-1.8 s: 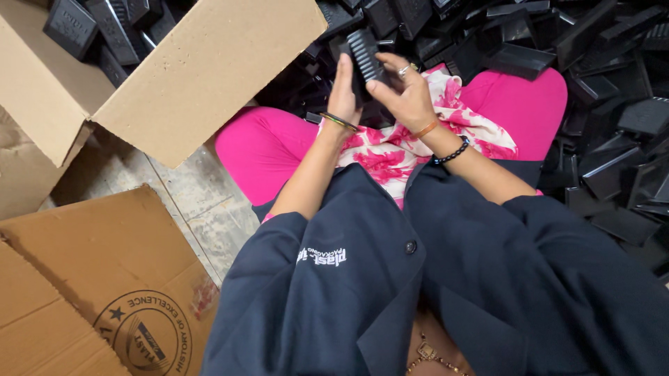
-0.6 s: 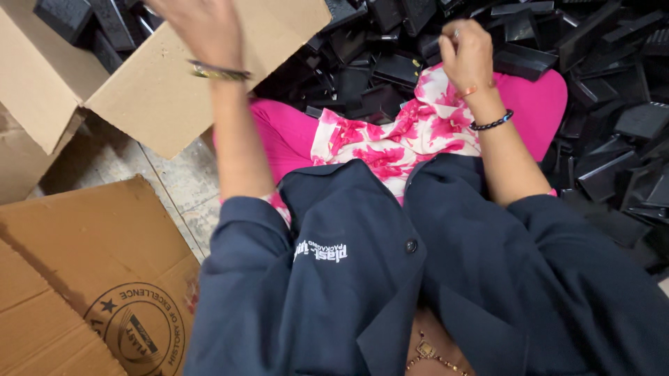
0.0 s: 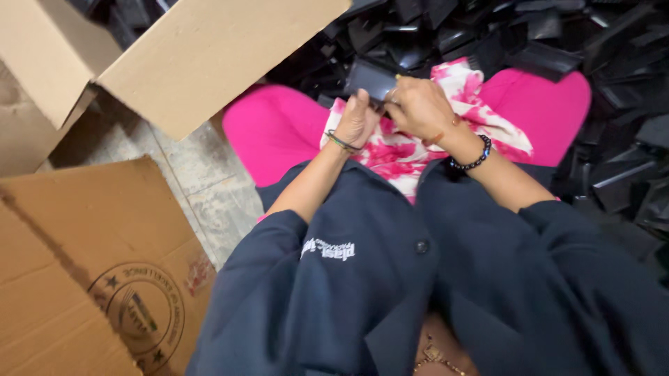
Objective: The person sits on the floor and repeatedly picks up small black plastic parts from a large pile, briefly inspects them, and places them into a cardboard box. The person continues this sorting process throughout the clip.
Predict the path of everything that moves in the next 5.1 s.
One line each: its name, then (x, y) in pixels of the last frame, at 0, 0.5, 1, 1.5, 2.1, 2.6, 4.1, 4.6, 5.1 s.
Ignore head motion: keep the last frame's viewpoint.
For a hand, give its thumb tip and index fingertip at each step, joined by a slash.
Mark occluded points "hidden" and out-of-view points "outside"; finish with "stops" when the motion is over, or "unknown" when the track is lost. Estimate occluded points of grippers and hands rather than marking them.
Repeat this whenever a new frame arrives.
black plastic tray: (371, 80) (158, 180) (178, 176) (220, 185) (313, 103) (384, 67) hidden hidden hidden
black ribbed plastic lid: hidden (368, 111) (386, 101) (389, 96) (358, 65) (409, 50) hidden hidden hidden
black ribbed plastic lid: hidden hidden hidden hidden hidden hidden hidden (418, 49) (382, 86)
black plastic tray: hidden hidden hidden hidden hidden hidden hidden (359, 33) (360, 85)
left hand: (359, 87)/(372, 66) (112, 188)/(144, 160) (192, 158)/(150, 172) (230, 172)/(198, 172) (295, 81)/(298, 70) (367, 33)/(397, 19) (364, 75)/(354, 44) (361, 44)/(345, 45) (359, 52)/(376, 52)
right hand: (391, 103)/(389, 98) (376, 107)/(373, 96) (405, 102)/(403, 86) (402, 83)/(401, 69) (379, 67)/(380, 54) (407, 70)/(423, 56) unknown

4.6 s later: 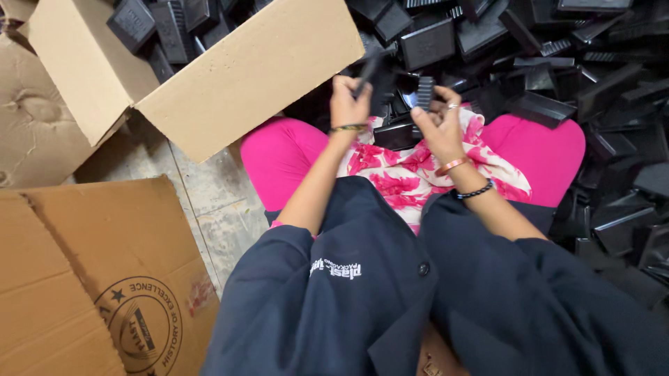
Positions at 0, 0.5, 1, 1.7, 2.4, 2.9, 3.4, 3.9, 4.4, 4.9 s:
black ribbed plastic lid: (423, 94) (390, 124) (391, 98) (374, 108) (384, 111) (326, 62) hidden hidden hidden hidden
black plastic tray: (371, 77) (370, 122) (380, 113) (371, 118) (383, 120) (328, 69) hidden hidden hidden hidden
black ribbed plastic lid: (428, 44) (428, 44) (428, 44) (428, 44) (428, 44) (428, 44) (436, 60) (445, 78) (396, 93) (385, 108)
black plastic tray: hidden hidden hidden hidden hidden hidden hidden (404, 86) (370, 102) (376, 114)
left hand: (373, 87)/(358, 87) (370, 94)/(386, 95) (357, 83)/(384, 73) (342, 88)/(369, 97) (352, 81)/(360, 102) (332, 64)/(300, 58) (409, 87)/(412, 62) (397, 70)/(396, 66) (345, 76)/(373, 64) (360, 80)/(381, 80)
right hand: (416, 109)/(437, 84) (387, 149)/(386, 122) (386, 112)/(395, 87) (388, 131)/(397, 106) (395, 127)/(400, 112) (401, 96)/(407, 80) unknown

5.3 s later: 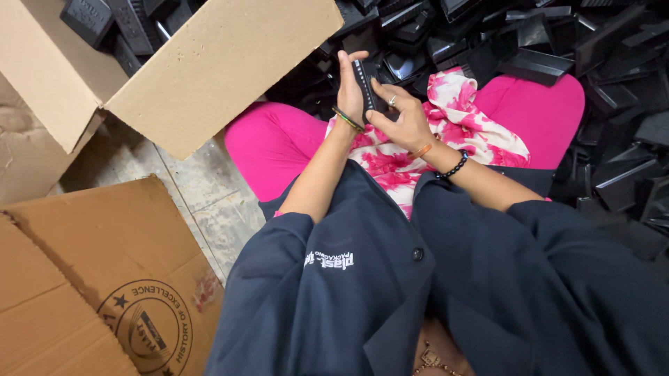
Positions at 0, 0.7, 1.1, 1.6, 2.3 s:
black ribbed plastic lid: (367, 86) (274, 17) hidden hidden hidden
black plastic tray: (360, 91) (277, 25) hidden hidden hidden
black plastic tray: (390, 107) (390, 107) (390, 107) (407, 100) (363, 91)
left hand: (337, 55)/(364, 56) (268, 25)/(246, 25) (388, 94)/(384, 73) (400, 111)/(409, 79) (330, 58)/(362, 52)
right hand: (370, 116)/(373, 79) (387, 78)/(392, 61) (439, 30)/(440, 29) (476, 48)/(485, 22) (434, 51)/(430, 39)

